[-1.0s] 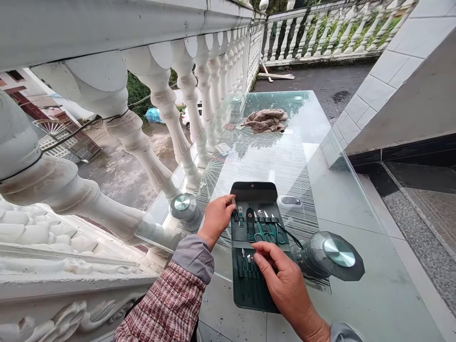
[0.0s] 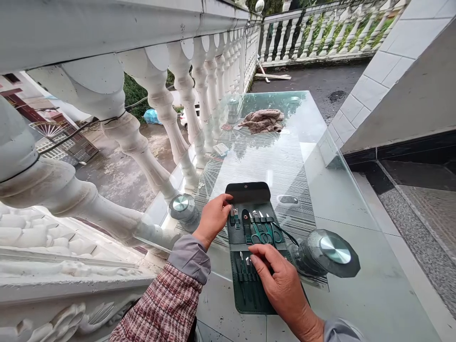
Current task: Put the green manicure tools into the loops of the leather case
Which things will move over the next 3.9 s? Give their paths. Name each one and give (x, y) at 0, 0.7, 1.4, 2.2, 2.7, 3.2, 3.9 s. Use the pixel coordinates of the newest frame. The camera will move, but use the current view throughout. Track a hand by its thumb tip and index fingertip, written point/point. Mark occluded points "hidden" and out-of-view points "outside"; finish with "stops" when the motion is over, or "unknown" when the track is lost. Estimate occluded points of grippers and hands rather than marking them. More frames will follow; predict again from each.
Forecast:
left hand: (229, 207)/(234, 199) (228, 210)/(234, 201) (224, 213)/(231, 203) (229, 227)/(231, 217) (223, 227)/(225, 224) (227, 229)/(224, 229) (232, 231)/(226, 230)
right hand: (255, 256)/(249, 254) (255, 256)/(248, 253) (255, 257)/(249, 255) (253, 261)/(246, 258) (253, 323)/(237, 310) (250, 319)/(235, 315) (300, 254)/(292, 251)

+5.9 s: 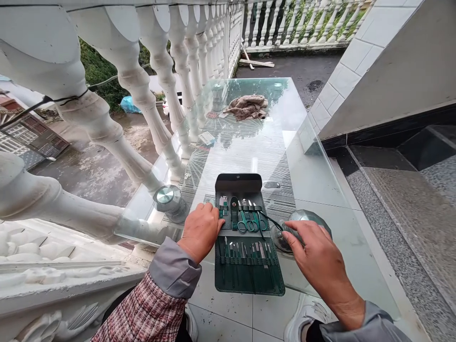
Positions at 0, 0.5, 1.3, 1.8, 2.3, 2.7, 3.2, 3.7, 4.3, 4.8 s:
green cuticle nippers: (269, 219) (267, 217) (273, 222) (285, 231) (308, 208) (304, 200) stops
green pointed manicure scissors: (253, 219) (253, 219) (253, 219) (253, 219) (253, 219) (253, 219) (258, 220) (261, 223) (262, 223) (265, 234)
right hand: (286, 233)/(285, 226) (279, 225)/(283, 233) (278, 225)/(281, 233) (291, 235)/(287, 237) (312, 215)/(309, 218) (303, 210)/(301, 209) (275, 226)/(273, 233) (281, 231)/(278, 239) (282, 231)/(271, 232) (283, 237)/(279, 244)

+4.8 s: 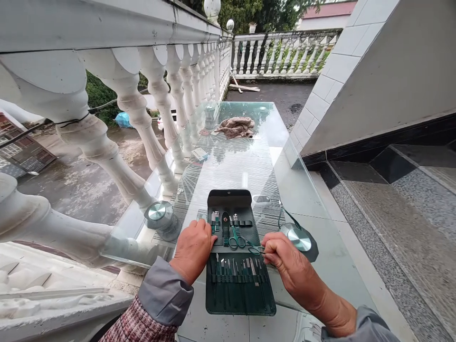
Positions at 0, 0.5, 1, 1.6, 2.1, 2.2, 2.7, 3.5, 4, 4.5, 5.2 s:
green cuticle nippers: (291, 217) (291, 217) (291, 217) (287, 211) (301, 212) (303, 211) (307, 217) stops
green pointed manicure scissors: (254, 249) (274, 219) (272, 215) (272, 211) (287, 215) (289, 215) (278, 216) stops
green silver-tipped manicure scissors: (236, 237) (236, 237) (236, 237) (236, 237) (236, 237) (236, 237) (236, 237) (237, 243) (282, 227) (272, 219) (270, 221)
right hand: (271, 251)/(268, 259) (285, 229)/(280, 231) (279, 226)/(275, 229) (278, 228)/(264, 220) (294, 227)/(283, 220) (296, 227)/(285, 220) (262, 234)/(257, 229) (249, 251)/(250, 262) (290, 233)/(289, 239) (277, 226)/(278, 233) (241, 229)/(237, 217)

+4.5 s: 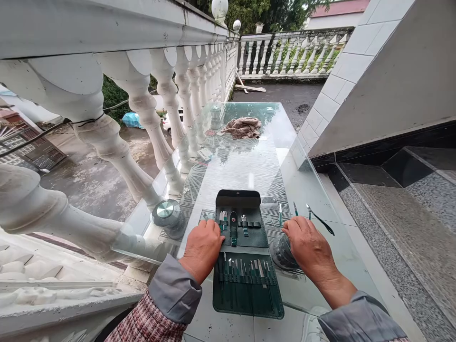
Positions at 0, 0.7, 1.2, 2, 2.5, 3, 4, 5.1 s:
small green nail clipper: (244, 224) (244, 221) (242, 218) (243, 217) (262, 213) (272, 220) (280, 217) (282, 218)
left hand: (222, 237)/(215, 235) (221, 238)/(216, 235) (221, 240)/(216, 235) (221, 240)/(215, 236) (221, 241)/(215, 236) (222, 241)/(215, 237) (222, 241)/(216, 236) (219, 216)/(219, 217)
right hand: (285, 226)/(286, 233) (249, 229)/(245, 216) (242, 224)/(238, 218) (246, 218)/(244, 212) (263, 217)/(262, 215) (287, 221)/(272, 217) (281, 223)/(274, 213) (234, 229)/(226, 216)

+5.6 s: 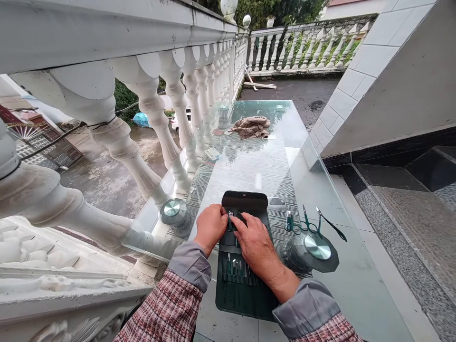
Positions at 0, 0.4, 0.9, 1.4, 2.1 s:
left hand: (223, 215)/(225, 218) (224, 212)/(226, 215) (233, 213)/(236, 215) (235, 234)/(239, 235) (238, 245)/(237, 250)
right hand: (239, 231)/(231, 217) (241, 231)/(238, 210) (244, 228)/(240, 211) (246, 220)/(235, 215) (242, 213)/(240, 212)

